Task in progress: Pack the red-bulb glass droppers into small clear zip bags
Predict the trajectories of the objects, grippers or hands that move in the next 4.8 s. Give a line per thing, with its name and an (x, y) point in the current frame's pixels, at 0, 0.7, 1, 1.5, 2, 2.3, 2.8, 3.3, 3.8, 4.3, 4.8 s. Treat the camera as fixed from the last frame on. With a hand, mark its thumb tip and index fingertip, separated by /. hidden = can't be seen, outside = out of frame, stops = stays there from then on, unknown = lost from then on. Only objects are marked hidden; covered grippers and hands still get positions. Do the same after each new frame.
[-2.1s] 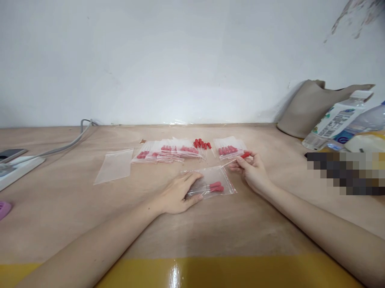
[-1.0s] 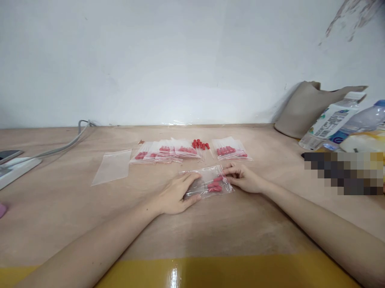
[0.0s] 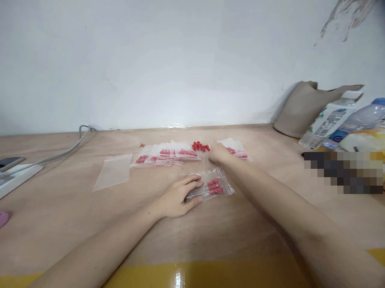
red-bulb glass dropper: (208, 153) (239, 159) (227, 165) (220, 174) (208, 181) (205, 181) (206, 183) (206, 183) (206, 183) hidden hidden
red-bulb glass dropper: hidden hidden hidden hidden hidden hidden (206, 154) (239, 150) (230, 164) (217, 175) (212, 175)
left hand: (201, 200)/(205, 184) (201, 199)/(205, 183) (201, 199)/(206, 179) (201, 199)/(206, 178) (201, 198)/(205, 178) (201, 199)/(205, 179) (201, 200)/(204, 180) (201, 200)/(204, 180) (201, 199)/(205, 176) stops
right hand: (207, 155)/(207, 151) (235, 159)/(247, 147) (227, 162)/(232, 157) (225, 172)/(227, 170) (220, 176)/(216, 178) (222, 172)/(219, 172) (200, 156)/(202, 155) (234, 149)/(243, 136) (231, 160)/(236, 157) (224, 175)/(222, 172) (221, 170)/(217, 169)

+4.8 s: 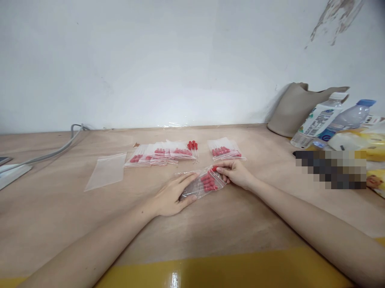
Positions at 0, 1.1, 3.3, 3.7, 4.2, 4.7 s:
clear zip bag: (201, 182) (203, 181) (228, 149) stops
clear zip bag: (106, 171) (106, 171) (197, 182) (201, 183) (199, 186) (198, 185)
red-bulb glass dropper: (207, 174) (199, 177) hidden hidden hidden hidden
red-bulb glass dropper: hidden hidden hidden (221, 168) (228, 167) (227, 162)
left hand: (195, 197)/(200, 174) (195, 197)/(201, 176) (189, 200)/(195, 183) stops

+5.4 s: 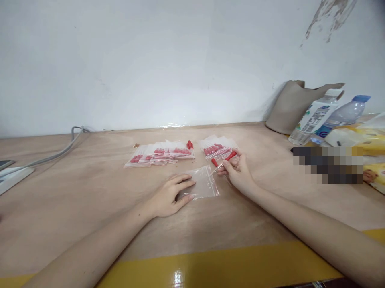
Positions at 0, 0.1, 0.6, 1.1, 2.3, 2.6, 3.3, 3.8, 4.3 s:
red-bulb glass dropper: (224, 163) (222, 164) (210, 179) (202, 185) (192, 192) (192, 193) (193, 193) (194, 192) (197, 193)
red-bulb glass dropper: (219, 169) (219, 169) (219, 169) (219, 169) (218, 169) (231, 164) (211, 180) (199, 187) (197, 189)
left hand: (192, 196)/(197, 182) (192, 196)/(197, 180) (192, 194)/(196, 176) (186, 198)/(193, 177) (187, 196)/(183, 192) (180, 195)/(183, 193) (184, 200)/(191, 176) (186, 200)/(194, 177) (188, 201)/(194, 180)
right hand: (222, 160)/(230, 151) (224, 160)/(229, 154) (217, 181)/(220, 176) (213, 188)/(217, 182) (218, 172)/(218, 164) (227, 165)/(231, 146) (217, 178)/(215, 177) (210, 187)/(208, 182) (209, 178)/(212, 185)

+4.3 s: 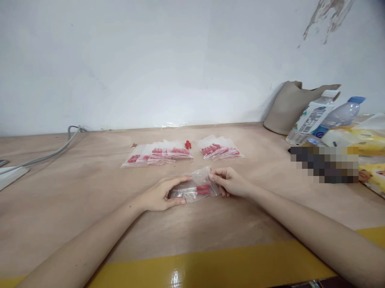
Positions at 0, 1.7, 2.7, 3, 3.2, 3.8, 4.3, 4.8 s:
red-bulb glass dropper: hidden (202, 145) (215, 173) (210, 179) (202, 184) (197, 184) stops
red-bulb glass dropper: hidden (193, 151) (193, 151) (193, 151) (193, 151) (193, 151) (195, 144) (226, 163)
right hand: (207, 178)/(210, 185) (201, 143)/(202, 137) (224, 169)/(225, 167) (218, 180)/(216, 177) (212, 185)/(211, 184) (209, 160)/(209, 162) (193, 150)/(196, 141) (224, 160)/(234, 149)

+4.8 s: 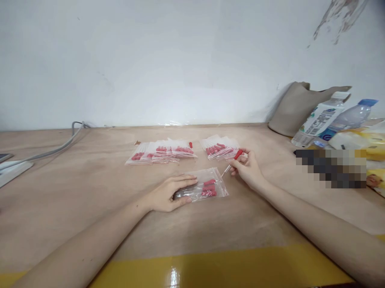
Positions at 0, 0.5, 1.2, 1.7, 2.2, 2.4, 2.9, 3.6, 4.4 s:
red-bulb glass dropper: (232, 163) (216, 174) (199, 182) (199, 181) hidden hidden hidden hidden hidden
red-bulb glass dropper: (192, 149) (192, 149) (192, 149) (192, 149) (211, 140) (220, 136) (228, 161) (220, 169) (209, 171)
right hand: (229, 160)/(239, 149) (221, 174)/(223, 170) (214, 177)/(212, 182) (201, 149)/(203, 145) (195, 146)/(197, 136) (218, 137)/(224, 125) (229, 158)/(236, 153) (225, 166)/(231, 163) (210, 172)/(215, 171)

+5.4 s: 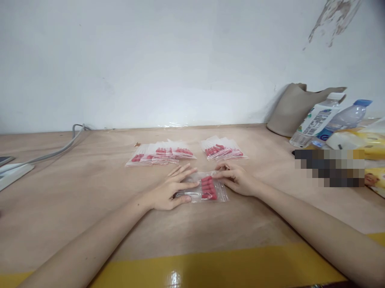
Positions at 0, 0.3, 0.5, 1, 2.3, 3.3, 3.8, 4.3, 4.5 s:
clear zip bag: (202, 186) (203, 181) (204, 182) (200, 181) (193, 150) (203, 155) (209, 158) stops
large pile of bagged droppers: (161, 153) (161, 153) (161, 153) (155, 154) (150, 154) stops
small stack of bagged droppers: (219, 149) (219, 149) (219, 149) (219, 149) (220, 149) (191, 150) (184, 149) stops
left hand: (191, 197)/(201, 182) (186, 179)/(192, 172) (187, 170)/(195, 161) (175, 158)/(182, 153) (189, 154)/(195, 151) (191, 161)/(193, 151) (197, 168)/(202, 161) (202, 172)/(206, 169) (206, 172)/(208, 168)
right hand: (221, 180)/(213, 177) (224, 195)/(216, 190) (221, 197)/(209, 183) (216, 188)/(202, 184) (220, 151)/(229, 146) (204, 140)/(203, 143) (214, 164)/(214, 149) (225, 166)/(223, 169) (225, 166)/(224, 170)

